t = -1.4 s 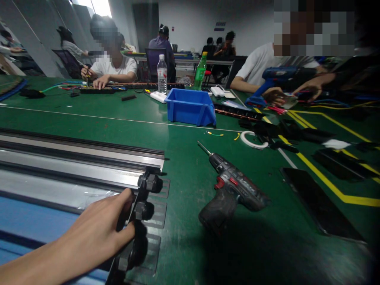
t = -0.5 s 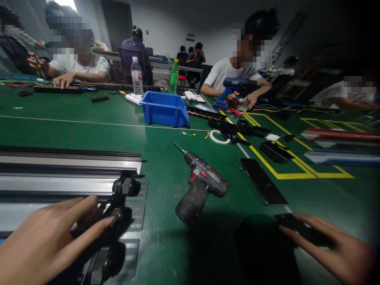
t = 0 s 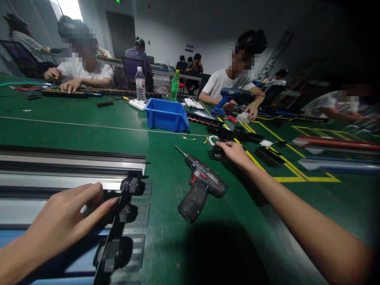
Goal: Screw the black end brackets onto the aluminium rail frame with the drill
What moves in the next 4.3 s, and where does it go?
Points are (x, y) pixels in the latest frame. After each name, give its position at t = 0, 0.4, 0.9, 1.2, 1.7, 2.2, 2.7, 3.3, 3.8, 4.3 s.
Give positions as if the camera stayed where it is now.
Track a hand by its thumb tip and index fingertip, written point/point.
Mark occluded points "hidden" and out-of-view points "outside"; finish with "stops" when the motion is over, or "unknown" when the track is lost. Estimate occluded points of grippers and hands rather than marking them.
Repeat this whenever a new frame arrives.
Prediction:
black end bracket with cable gland: (218, 150) (213, 148) (216, 142) (215, 143) (201, 128) (161, 166) (160, 166) (154, 167) (151, 167) (149, 167)
right hand: (217, 144)/(218, 148) (214, 143)/(217, 144) (213, 143)/(214, 135) (213, 146)/(213, 137) (200, 129)/(201, 118) (164, 170)/(153, 170) (157, 171)/(160, 157) (158, 170)/(157, 161) (157, 174)/(151, 159) (157, 181)/(149, 160)

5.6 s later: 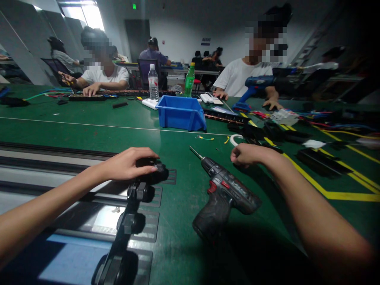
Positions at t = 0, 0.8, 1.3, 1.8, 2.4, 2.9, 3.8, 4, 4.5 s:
left hand: (156, 169)/(160, 160) (141, 143)/(139, 145) (145, 148)/(136, 155) stops
right hand: (238, 166)/(235, 164) (196, 138)/(197, 143) (183, 140)/(187, 140) (184, 140)/(185, 139) (184, 145)/(186, 145) (187, 138)/(185, 140) (184, 141)/(184, 140) (188, 145)/(183, 141) (188, 145)/(185, 141)

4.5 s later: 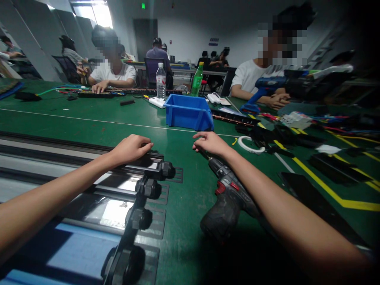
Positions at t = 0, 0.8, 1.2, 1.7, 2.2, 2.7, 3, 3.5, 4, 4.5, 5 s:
black and red cordless drill: (231, 192) (231, 192) (231, 192) (231, 192) (231, 192) (233, 195) (240, 196) (241, 185) (230, 119) (233, 126) (224, 153)
left hand: (153, 145)/(144, 152) (153, 145)/(143, 151) (153, 145)/(144, 152) (153, 144)/(144, 151) (151, 140)/(153, 138) (244, 234)/(226, 222) (265, 265)/(221, 220) (224, 228)/(221, 203) (234, 171)/(212, 148) (251, 202)/(226, 155) (163, 173)/(155, 166)
right hand: (196, 144)/(192, 139) (196, 144)/(193, 145) (196, 145)/(195, 149) (196, 147)/(197, 152) (215, 148)/(214, 149) (214, 161)/(216, 162) (210, 165)/(218, 167) (222, 148)/(226, 153) (258, 122)/(242, 124) (228, 117)/(215, 125) (224, 149)/(219, 156)

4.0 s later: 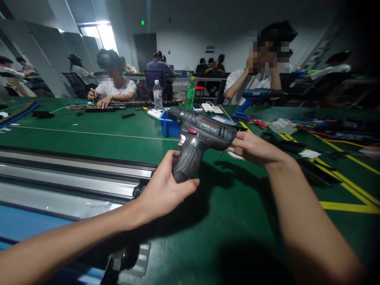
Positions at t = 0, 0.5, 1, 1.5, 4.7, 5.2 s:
black and red cordless drill: (197, 141) (196, 148) (203, 163) (208, 167) hidden hidden
left hand: (198, 179)/(185, 162) (205, 202)/(196, 167) (154, 181)/(148, 175) (158, 179)/(149, 177) (257, 174)/(268, 167) unknown
right hand: (223, 140)/(216, 140) (195, 139)/(188, 145) (204, 160)/(200, 166) (208, 161)/(202, 166) unknown

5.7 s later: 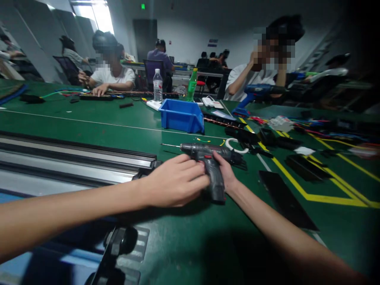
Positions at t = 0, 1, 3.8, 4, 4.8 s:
black end bracket with cable gland: (156, 165) (161, 172) stops
black and red cordless drill: (212, 161) (216, 167) hidden (220, 167) (209, 165)
left hand: (203, 185)/(203, 182) (151, 171)/(147, 173) stops
right hand: (212, 153)/(206, 163) (217, 162)/(210, 178) unknown

